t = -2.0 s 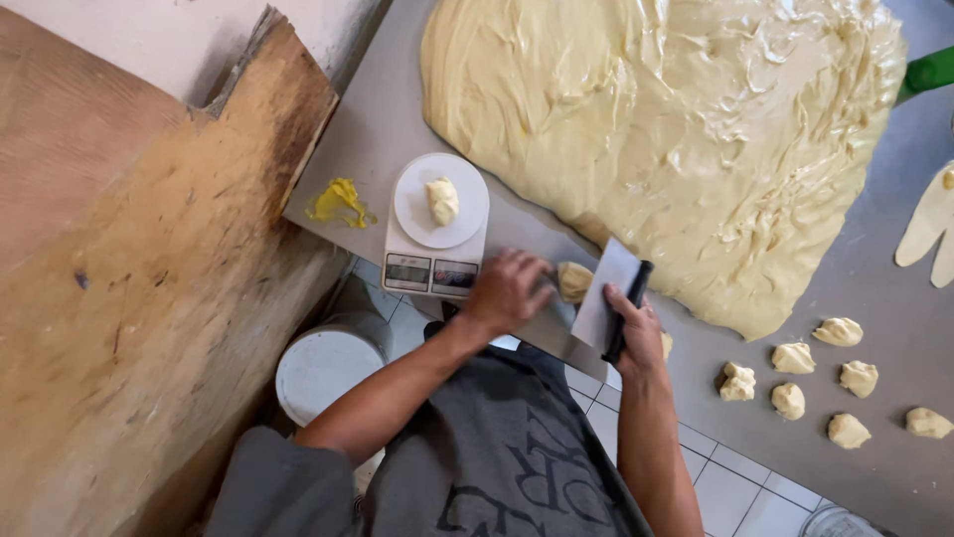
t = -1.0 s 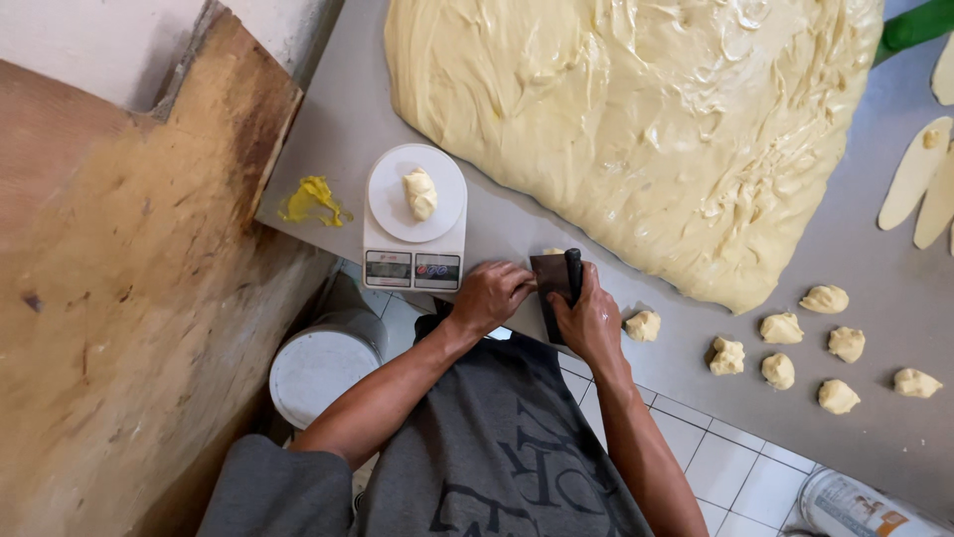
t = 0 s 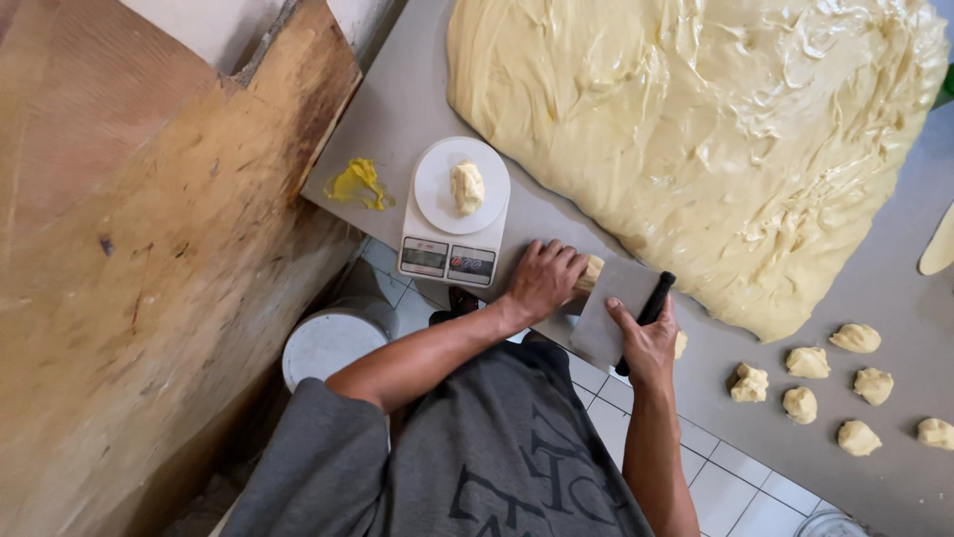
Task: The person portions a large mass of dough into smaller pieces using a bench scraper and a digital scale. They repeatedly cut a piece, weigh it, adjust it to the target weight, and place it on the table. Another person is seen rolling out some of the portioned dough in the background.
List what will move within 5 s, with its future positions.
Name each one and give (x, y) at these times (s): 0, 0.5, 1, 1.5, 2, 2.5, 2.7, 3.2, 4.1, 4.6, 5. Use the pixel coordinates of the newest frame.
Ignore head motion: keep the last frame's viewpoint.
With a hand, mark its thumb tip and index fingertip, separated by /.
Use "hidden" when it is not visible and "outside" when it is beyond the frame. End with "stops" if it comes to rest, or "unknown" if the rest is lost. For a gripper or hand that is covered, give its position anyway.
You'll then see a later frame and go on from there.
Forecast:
metal bench scraper with black handle: (623, 313) (600, 315) (587, 314) (575, 299) (559, 280) (628, 341) (665, 365) (700, 374) (575, 293) (622, 317) (637, 342)
small dough piece: (468, 186) (468, 186) (468, 186) (468, 186) (468, 186) (472, 181) (520, 210) (633, 320) stops
small dough piece: (589, 273) (590, 267) (590, 267) (591, 263) (616, 277) (616, 277) (616, 277) (573, 253) (505, 215) (464, 184) (464, 184)
left hand: (580, 291)/(580, 264) (566, 291)/(565, 286) (556, 289)/(555, 285) (553, 286)/(555, 279) (539, 259)/(542, 252) (487, 201)/(483, 177) (528, 217)/(536, 199) (623, 309)/(639, 292) (513, 227)/(511, 200) (574, 317)/(588, 296) (610, 317)/(615, 314)
right hand: (606, 298)/(633, 294) (583, 309)/(617, 295) (571, 309)/(602, 292) (560, 304)/(596, 282) (549, 292)/(582, 274) (609, 331)/(633, 327) (654, 345)/(675, 349) (683, 347)/(709, 353) (562, 279)/(582, 272) (616, 299)/(634, 299) (629, 322)/(654, 321)

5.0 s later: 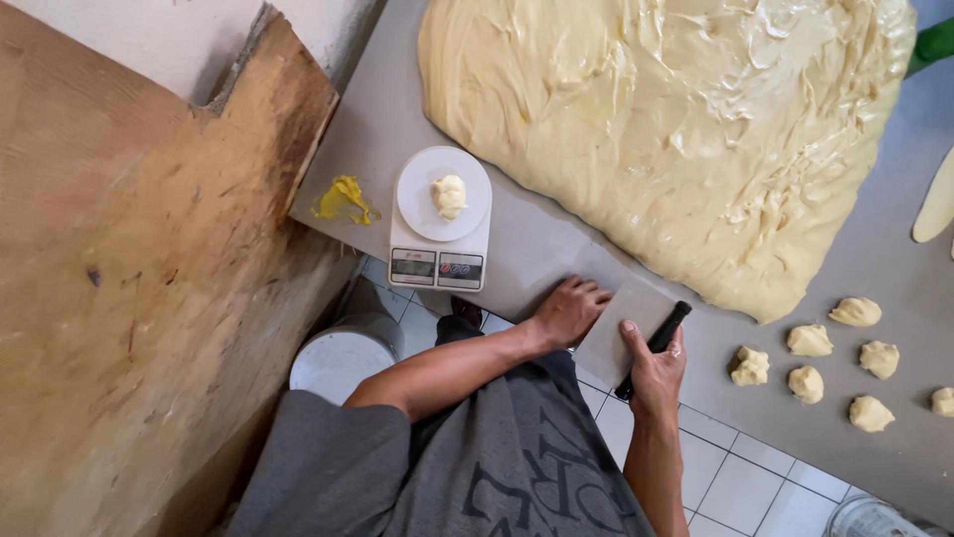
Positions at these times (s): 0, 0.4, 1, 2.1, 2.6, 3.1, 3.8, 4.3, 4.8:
metal bench scraper with black handle: (632, 337) (627, 330) (713, 375) (816, 348) (766, 315) (723, 312) (721, 309) (633, 298) (617, 271)
left hand: (607, 315)/(612, 312) (501, 228)/(495, 183) (601, 244)/(612, 228) (792, 327)/(803, 310) (775, 324)/(789, 315) (468, 202)/(450, 170) (622, 242)/(605, 228) (596, 240)/(592, 237) (584, 253)/(584, 249)
right hand: (622, 319)/(648, 315) (613, 315)/(639, 307) (718, 358)/(740, 364) (828, 341)/(846, 337) (762, 307)/(775, 303) (718, 297)/(742, 295) (712, 294)/(740, 288) (615, 288)/(640, 274) (604, 264)/(633, 254)

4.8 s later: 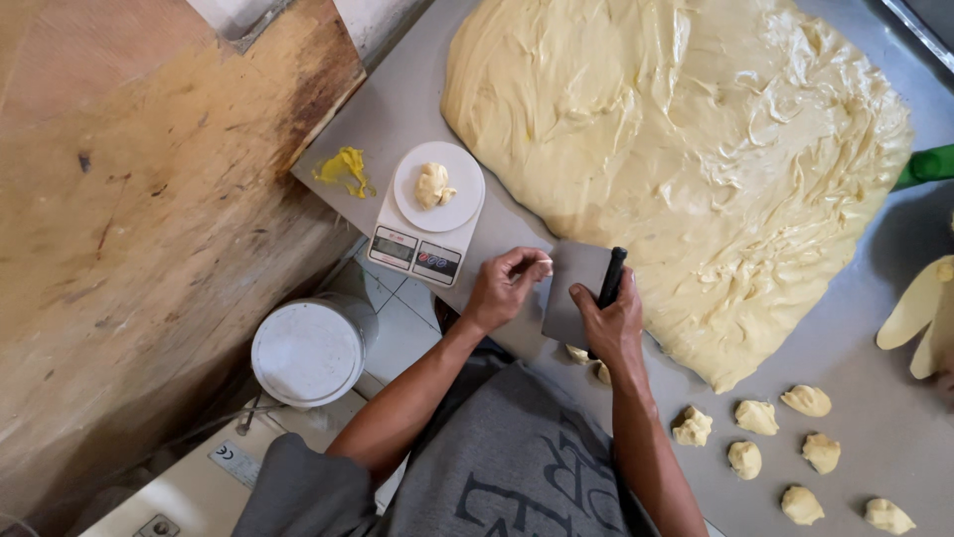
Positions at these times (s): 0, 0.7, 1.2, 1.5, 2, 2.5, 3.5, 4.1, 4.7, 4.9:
metal bench scraper with black handle: (583, 295) (532, 278) (542, 273) stops
small dough piece: (434, 185) (442, 190) (502, 219) (654, 331) outside outside hidden outside stops
small dough piece: (604, 373) (604, 373) (675, 405) (724, 428) outside outside stops
small dough piece: (805, 400) (805, 400) (805, 400) (805, 400) (805, 400) (805, 400) (805, 400) (805, 400) (810, 397) (830, 402)
small dough piece: (821, 452) (821, 452) (821, 452) (821, 452) (821, 452) (821, 452) (921, 522) outside stops
small dough piece: (888, 516) (888, 516) (888, 516) (888, 516) (888, 516) (888, 516) outside outside outside outside
left hand: (551, 265)/(553, 262) (461, 202)/(452, 184) (502, 183)/(516, 205) (661, 304)/(665, 334) outside outside (932, 532)/(951, 534) outside (815, 420)/(832, 398) (842, 416)/(853, 407)
right hand: (571, 284)/(600, 281) (528, 281)/(563, 253) (605, 373)/(608, 361) (727, 435)/(741, 419) outside outside outside outside outside outside

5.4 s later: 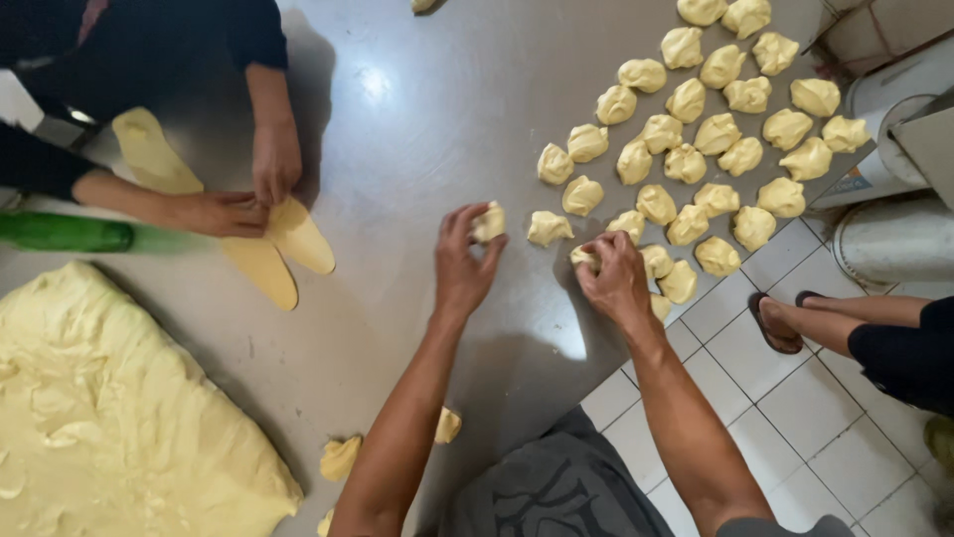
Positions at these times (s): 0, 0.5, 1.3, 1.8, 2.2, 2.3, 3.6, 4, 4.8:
small dough piece: (325, 525) (325, 525) (325, 525) (325, 525) (325, 525) (325, 525) (488, 300) (525, 257) hidden
small dough piece: (340, 456) (340, 456) (347, 459) (591, 324) (578, 305) (575, 304) hidden (575, 315) hidden
small dough piece: (378, 481) (378, 481) (378, 481) (378, 481) (378, 481) (378, 481) (545, 283) (555, 281) hidden
small dough piece: (489, 224) (523, 196) (523, 196) (523, 196) (523, 196) (523, 196) (523, 196) (523, 196) hidden
small dough piece: (446, 425) (446, 425) (545, 352) (623, 345) hidden hidden (627, 344) (627, 344) hidden
left hand: (504, 237)/(484, 204) (496, 264)/(481, 231) (344, 463)/(346, 443) (589, 340)/(593, 304) (529, 375)/(538, 340) (490, 388)/(493, 359) (505, 315)/(485, 285) (536, 265)/(531, 242) (454, 377)/(444, 363)
right hand: (586, 268)/(586, 254) (519, 282)/(521, 259) (546, 364)/(544, 340) (609, 358)/(623, 323) (588, 324)/(581, 307) (583, 324)/(581, 300) (536, 287)/(544, 267) (568, 319)/(577, 278) (544, 290)/(532, 278)

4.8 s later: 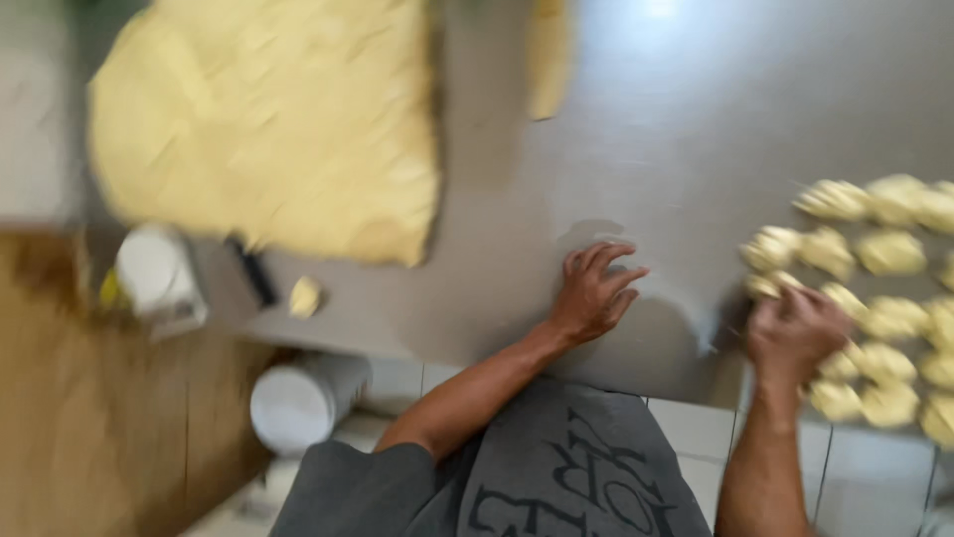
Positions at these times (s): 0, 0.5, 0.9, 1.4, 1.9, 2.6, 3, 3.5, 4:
metal bench scraper with black handle: (238, 277) (238, 277) (238, 277) (238, 277) (237, 264) (273, 285) (257, 277) stops
small dough piece: (306, 297) (312, 292) (305, 300) (131, 257) (143, 259) (151, 259) (227, 262) (612, 258) (750, 192)
left hand: (635, 290)/(646, 272) (321, 303)/(298, 281) (312, 303)/(301, 276) (129, 257)/(111, 251) (237, 298)/(222, 274) (167, 265)/(140, 244) (232, 268)/(227, 244) (374, 313)/(386, 288) (331, 281)/(325, 259)
right hand: (778, 300)/(779, 281) (468, 275)/(467, 247) (310, 323)/(283, 278) (309, 320)/(304, 297) (251, 286)/(258, 258) (279, 279)/(289, 262) (221, 288)/(225, 243) (606, 264)/(623, 248) (715, 195)/(778, 170)

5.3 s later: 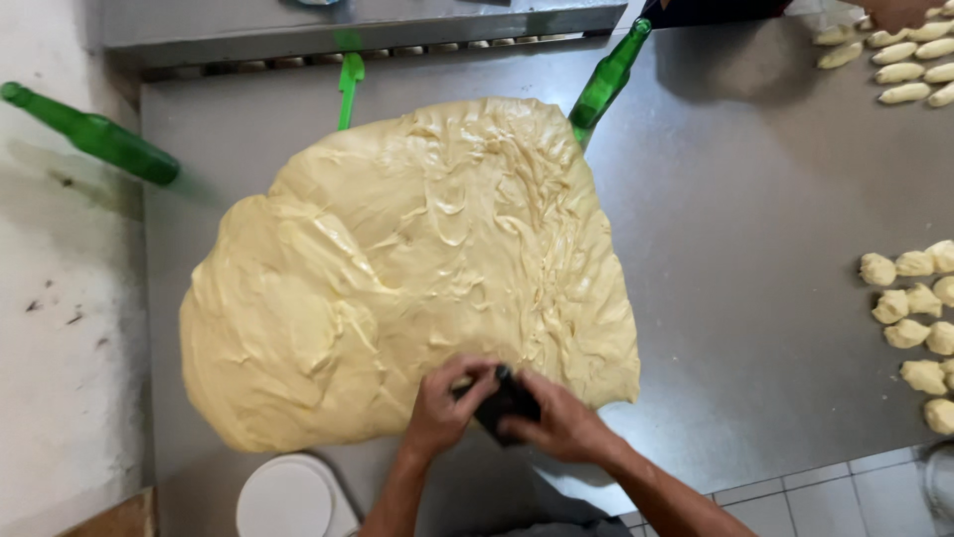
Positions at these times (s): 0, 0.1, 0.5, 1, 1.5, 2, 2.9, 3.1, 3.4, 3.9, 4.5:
metal bench scraper with black handle: (505, 404) (537, 343) (632, 151) (599, 109) (587, 71) (552, 96) (624, 110) (572, 151) (561, 138) (584, 202) (628, 245)
long strip of dough: hidden hidden hidden hidden hidden hidden (580, 133) (566, 116) (573, 118) (587, 132) (597, 150)
left hand: (494, 380)/(497, 367) (521, 309)/(520, 291) (558, 184)/(560, 162) (528, 159)/(531, 141) (540, 113)/(527, 88) (535, 116)/(526, 96) (511, 163)/(503, 131) (557, 172)/(552, 139) (540, 198)/(531, 169) (569, 233)/(562, 203) (564, 280)/(565, 246)
right hand: (506, 424)/(504, 393) (526, 357)/(537, 337) (631, 155)/(634, 145) (613, 109)/(607, 99) (605, 67)/(598, 66) (550, 97)/(562, 78) (617, 110)/(647, 83) (566, 160)/(589, 135) (556, 161)/(581, 122) (576, 215)/(603, 186) (622, 243)/(648, 221)

